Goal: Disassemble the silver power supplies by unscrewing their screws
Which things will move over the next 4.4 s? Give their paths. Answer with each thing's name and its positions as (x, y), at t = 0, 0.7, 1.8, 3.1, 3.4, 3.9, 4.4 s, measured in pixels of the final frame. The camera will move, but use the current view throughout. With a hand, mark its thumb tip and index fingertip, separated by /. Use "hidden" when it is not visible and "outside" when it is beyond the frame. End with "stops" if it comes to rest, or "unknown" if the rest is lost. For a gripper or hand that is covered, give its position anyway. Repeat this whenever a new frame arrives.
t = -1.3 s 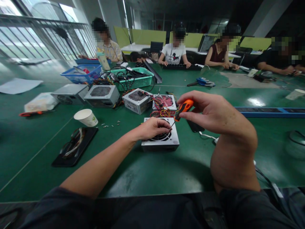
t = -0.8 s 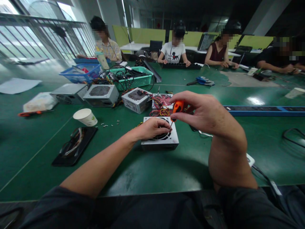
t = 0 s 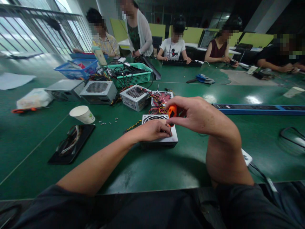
orange-handled screwdriver: (172, 113) (174, 119) (177, 117) (177, 119) (176, 121) (179, 122) (177, 126)
right hand: (170, 120)/(166, 111) (172, 125)/(159, 114) (169, 121)/(165, 112) (169, 119)/(171, 115) (170, 124)/(161, 112) (175, 126)/(166, 116) (174, 130)/(164, 122)

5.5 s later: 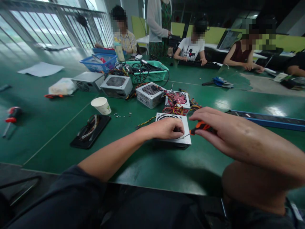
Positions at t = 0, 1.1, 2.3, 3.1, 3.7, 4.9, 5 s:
orange-handled screwdriver: (200, 128) (198, 131) (210, 96) (197, 99) (184, 98) (208, 84) (208, 85)
left hand: (181, 135)/(184, 136) (129, 112)/(130, 109) (130, 115)/(130, 115) (167, 108)/(170, 108) (178, 119)/(179, 120) (185, 112)/(185, 112) (185, 112)/(185, 113)
right hand: (196, 132)/(188, 124) (202, 130)/(196, 135) (203, 100)/(205, 90) (192, 101)/(193, 97) (182, 103)/(180, 95) (201, 90)/(203, 78) (202, 89)/(205, 77)

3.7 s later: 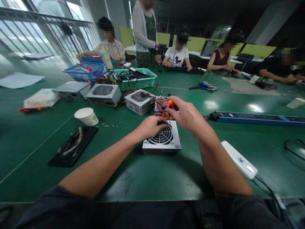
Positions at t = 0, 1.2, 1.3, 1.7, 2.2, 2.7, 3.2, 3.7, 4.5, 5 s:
orange-handled screwdriver: (170, 104) (188, 91) (189, 92) (181, 89) (181, 91) (183, 92) (182, 93) (180, 95) (174, 99) (173, 101)
left hand: (167, 125)/(169, 125) (173, 117)/(173, 117) (173, 117)/(173, 118) (173, 118)/(173, 118) (172, 117)/(171, 119) (172, 117)/(172, 119) (172, 118)/(172, 119) (171, 118)/(172, 119) (169, 122)/(171, 124) (170, 122)/(170, 124)
right hand: (168, 109)/(166, 102) (183, 97)/(184, 86) (184, 96)/(186, 85) (176, 94)/(177, 85) (175, 96)/(176, 87) (178, 97)/(178, 89) (177, 98)/(177, 90) (176, 100)/(175, 91) (173, 104)/(169, 93) (169, 105)/(168, 93)

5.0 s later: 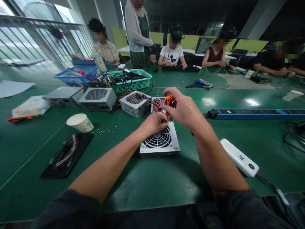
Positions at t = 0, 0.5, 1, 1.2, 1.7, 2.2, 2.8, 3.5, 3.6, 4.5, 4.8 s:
orange-handled screwdriver: (169, 102) (170, 104) (172, 104) (172, 104) (172, 105) (173, 105) (174, 107) stops
right hand: (165, 107)/(162, 94) (165, 106)/(163, 99) (167, 106)/(165, 93) (167, 105)/(165, 94) (165, 107)/(166, 99) (165, 103)/(168, 98) (167, 108)/(166, 94) (169, 105)/(172, 102) (167, 106)/(170, 100) (169, 104)/(173, 104) (172, 108)/(169, 101)

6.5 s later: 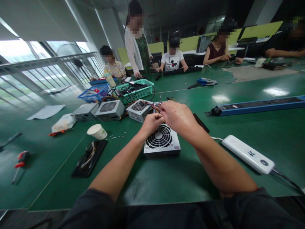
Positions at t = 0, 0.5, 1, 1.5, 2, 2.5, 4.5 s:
orange-handled screwdriver: hidden hidden (166, 106) (177, 113) (170, 122) (170, 124) (177, 114)
silver power supply with round black fan grille: (162, 140) (162, 140) (162, 140) (162, 140) (162, 141) (161, 149) hidden
left hand: (165, 118)/(164, 122) (163, 114)/(162, 116) (149, 133)/(148, 130) (152, 139)/(150, 129) (152, 140)/(151, 129) (151, 160)/(141, 134) unknown
right hand: (164, 110)/(164, 112) (164, 109)/(164, 110) (162, 111)/(164, 96) (172, 115)/(176, 116) (162, 129)/(167, 126) (163, 133)/(159, 120) (162, 122)/(162, 116)

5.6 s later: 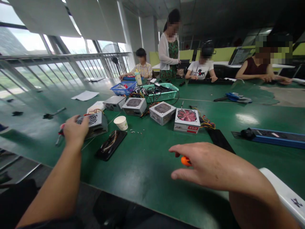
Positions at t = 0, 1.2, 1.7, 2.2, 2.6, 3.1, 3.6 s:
orange-handled screwdriver: (186, 161) hidden (172, 121) (203, 163) (203, 160) (204, 155) (212, 157)
silver power supply with honeycomb grille: (163, 113) (161, 118) (158, 112) (178, 141) (181, 145) (182, 142) (184, 143)
left hand: (88, 117)/(82, 116) (158, 117)/(156, 116) (149, 115)/(152, 114) (168, 149)/(166, 132) (173, 149)/(171, 137) (176, 149)/(174, 136) (131, 124)/(118, 114)

